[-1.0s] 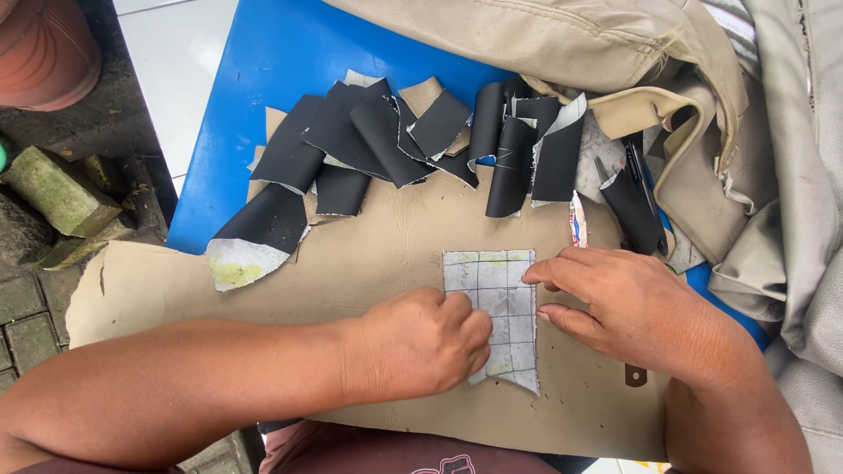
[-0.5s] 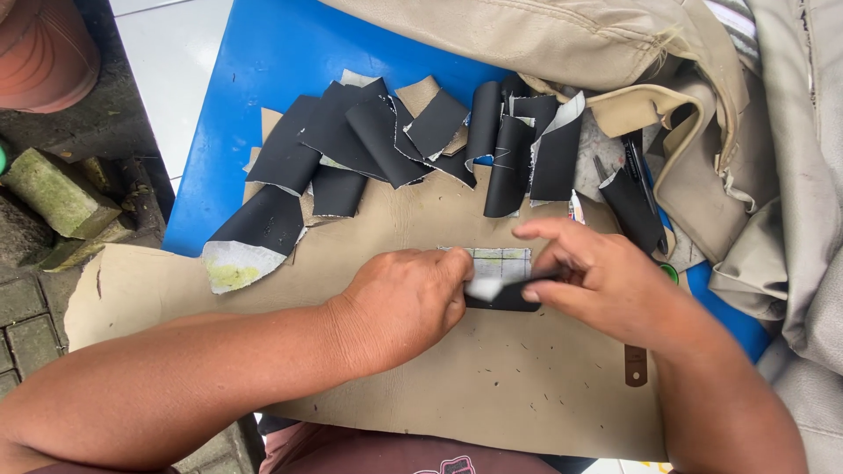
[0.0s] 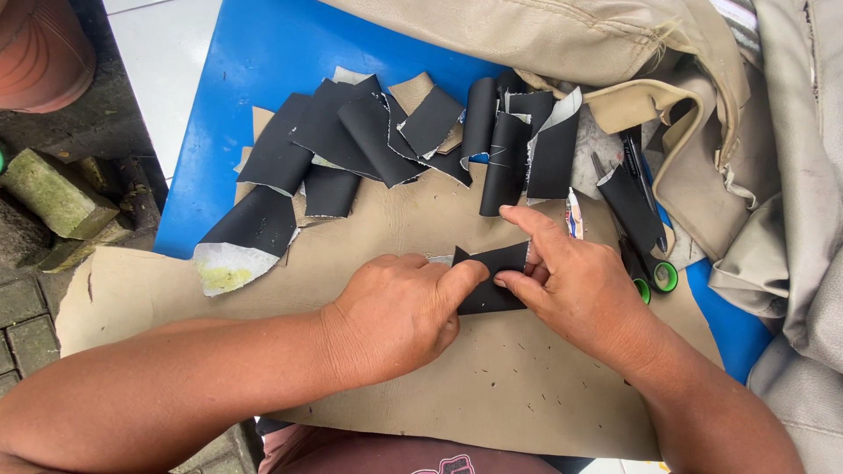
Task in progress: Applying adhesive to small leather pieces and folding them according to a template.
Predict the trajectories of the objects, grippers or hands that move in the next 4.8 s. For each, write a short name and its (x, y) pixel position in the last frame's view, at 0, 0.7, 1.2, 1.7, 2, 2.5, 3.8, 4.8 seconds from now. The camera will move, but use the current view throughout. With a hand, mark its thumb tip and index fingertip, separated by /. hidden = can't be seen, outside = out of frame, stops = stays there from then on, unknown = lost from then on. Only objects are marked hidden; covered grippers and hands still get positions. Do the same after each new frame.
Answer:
black leather piece with pointed corner and gridded backing: (489, 279) (476, 287) (480, 288) (489, 277) (498, 282) (508, 267) (650, 199) (650, 199)
black leather piece with rounded gridded backing: (504, 165) (504, 165) (504, 165) (504, 165) (504, 165) (504, 165) (502, 165) (472, 236)
left hand: (437, 306)/(466, 278) (430, 297)/(420, 289) (424, 282)/(437, 262) (455, 287)/(481, 213) (476, 290)/(483, 279) (471, 288)/(472, 286) (474, 270)/(479, 250) (451, 232)/(465, 172)
right hand: (505, 282)/(506, 212) (497, 268)/(490, 257) (494, 254)/(497, 259) (497, 288)/(489, 272) (533, 268)/(509, 233) (510, 294)/(519, 208) (471, 260)/(482, 222) (518, 266)/(513, 245)

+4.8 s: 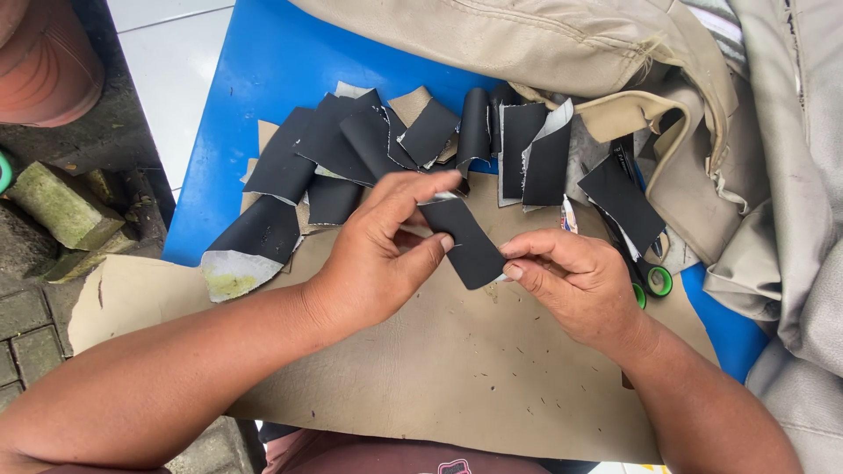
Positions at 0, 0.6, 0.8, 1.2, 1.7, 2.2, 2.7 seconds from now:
black leather piece with rounded gridded backing: (464, 241) (467, 284) (480, 286) (483, 266) (471, 287) (481, 309) (472, 319)
small white glue tube: (569, 216) (569, 216) (569, 216) (568, 228) (567, 241) (560, 246) (495, 286)
left hand: (444, 238)/(456, 180) (463, 271)/(472, 280) (474, 280)/(468, 292) (481, 316)/(475, 332) (445, 263)/(447, 221) (444, 270)/(442, 271) (437, 274)/(455, 250)
right hand: (510, 270)/(505, 250) (504, 285)/(503, 278) (510, 278)/(510, 272) (544, 239)/(539, 232) (575, 225)/(580, 215) (549, 270)/(539, 226) (471, 282)/(467, 271)

